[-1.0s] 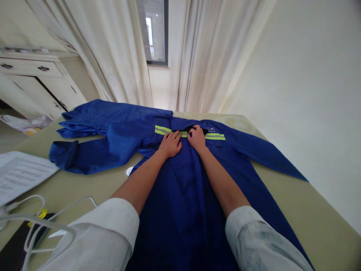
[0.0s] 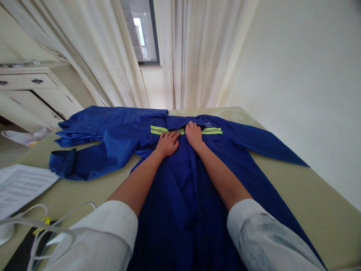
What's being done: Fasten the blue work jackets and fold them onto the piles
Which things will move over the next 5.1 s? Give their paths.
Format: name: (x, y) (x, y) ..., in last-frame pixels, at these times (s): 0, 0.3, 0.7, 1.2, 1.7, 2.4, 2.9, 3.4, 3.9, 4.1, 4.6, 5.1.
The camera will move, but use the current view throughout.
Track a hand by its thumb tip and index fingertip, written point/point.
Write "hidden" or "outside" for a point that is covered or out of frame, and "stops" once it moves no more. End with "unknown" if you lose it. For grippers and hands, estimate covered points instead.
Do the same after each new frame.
blue work jacket with reflective stripes: (186, 173) (186, 173) (184, 171) (194, 175) (196, 179) (195, 171) (198, 174) (196, 169) (199, 167) (196, 167) (192, 171) (191, 176)
left hand: (178, 141)/(180, 133) (178, 141)/(181, 135) (178, 141)/(181, 134) (181, 141)/(181, 135) (178, 141)/(181, 135) (190, 165)/(185, 151) (190, 170)/(183, 154) (191, 170)/(184, 155) unknown
right hand: (188, 128)/(186, 128) (187, 129)/(185, 130) (187, 141)/(185, 140) (202, 225)/(203, 225) outside (207, 201)/(206, 178) (208, 162)/(208, 153) (189, 109)/(194, 103) (192, 103)/(192, 98) (181, 110)/(182, 109) (173, 128)/(173, 122) (200, 157)/(199, 146)

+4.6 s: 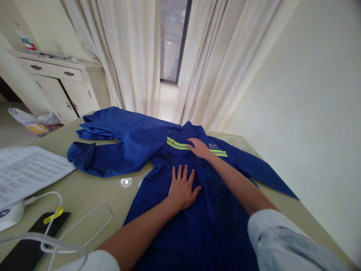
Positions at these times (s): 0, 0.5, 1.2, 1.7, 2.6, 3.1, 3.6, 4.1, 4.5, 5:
blue work jacket with reflective stripes: (200, 188) (201, 192) (203, 193) (204, 199) (198, 188) (194, 185) (197, 184) (200, 190) (208, 199) (209, 202)
left hand: (202, 186)/(195, 169) (186, 184)/(185, 168) (161, 249)/(162, 214) (173, 241)/(173, 206) (185, 138)/(183, 131) (183, 140)/(179, 131) (181, 140)/(184, 141) (195, 146)/(194, 141) (201, 232)/(207, 230) outside
right hand: (187, 143)/(187, 138) (212, 176)/(210, 165) (253, 229)/(251, 203) (268, 253)/(274, 225) (226, 168)/(228, 155) unknown

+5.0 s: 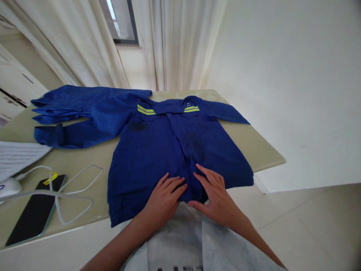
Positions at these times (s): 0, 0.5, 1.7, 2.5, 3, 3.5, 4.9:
left hand: (177, 195)/(188, 186) (176, 190)/(186, 188) (189, 189)/(193, 187) (187, 191)/(193, 191) (186, 186)/(191, 181) (194, 190)/(198, 187) (196, 192)/(197, 187)
right hand: (189, 200)/(191, 175) (199, 198)/(196, 183) (201, 189)/(196, 186) (197, 190)/(194, 190) (201, 190)/(196, 188) (202, 191)/(198, 189) (202, 191)/(200, 188)

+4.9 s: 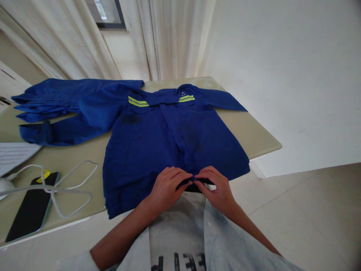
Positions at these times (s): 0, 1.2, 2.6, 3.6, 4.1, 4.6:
left hand: (191, 182)/(192, 176) (191, 180)/(192, 178) (189, 180)/(192, 176) (186, 180)/(188, 179) (183, 180)/(188, 178) (181, 180)/(186, 179)

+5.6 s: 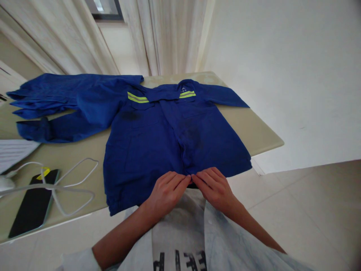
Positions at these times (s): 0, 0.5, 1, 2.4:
left hand: (187, 182)/(192, 179) (189, 189)/(193, 186) (191, 189)/(196, 187) (197, 188)/(198, 187)

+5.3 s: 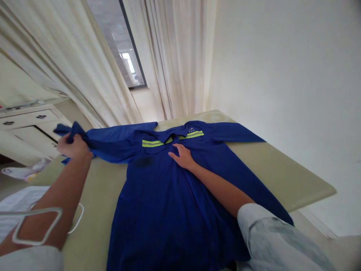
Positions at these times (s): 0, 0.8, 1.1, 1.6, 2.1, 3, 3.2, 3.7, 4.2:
blue work jacket with reflective stripes: hidden (186, 177) (185, 177) (185, 180) (185, 177) (181, 184) (182, 183) (182, 182) (176, 171)
right hand: (169, 152)/(172, 145) (201, 130)/(206, 129) (204, 132)/(211, 127) (235, 128)/(248, 126) (244, 126)/(243, 128) (179, 149)/(177, 148) (186, 145)/(186, 146) (204, 136)/(208, 134) (202, 122)/(203, 120)

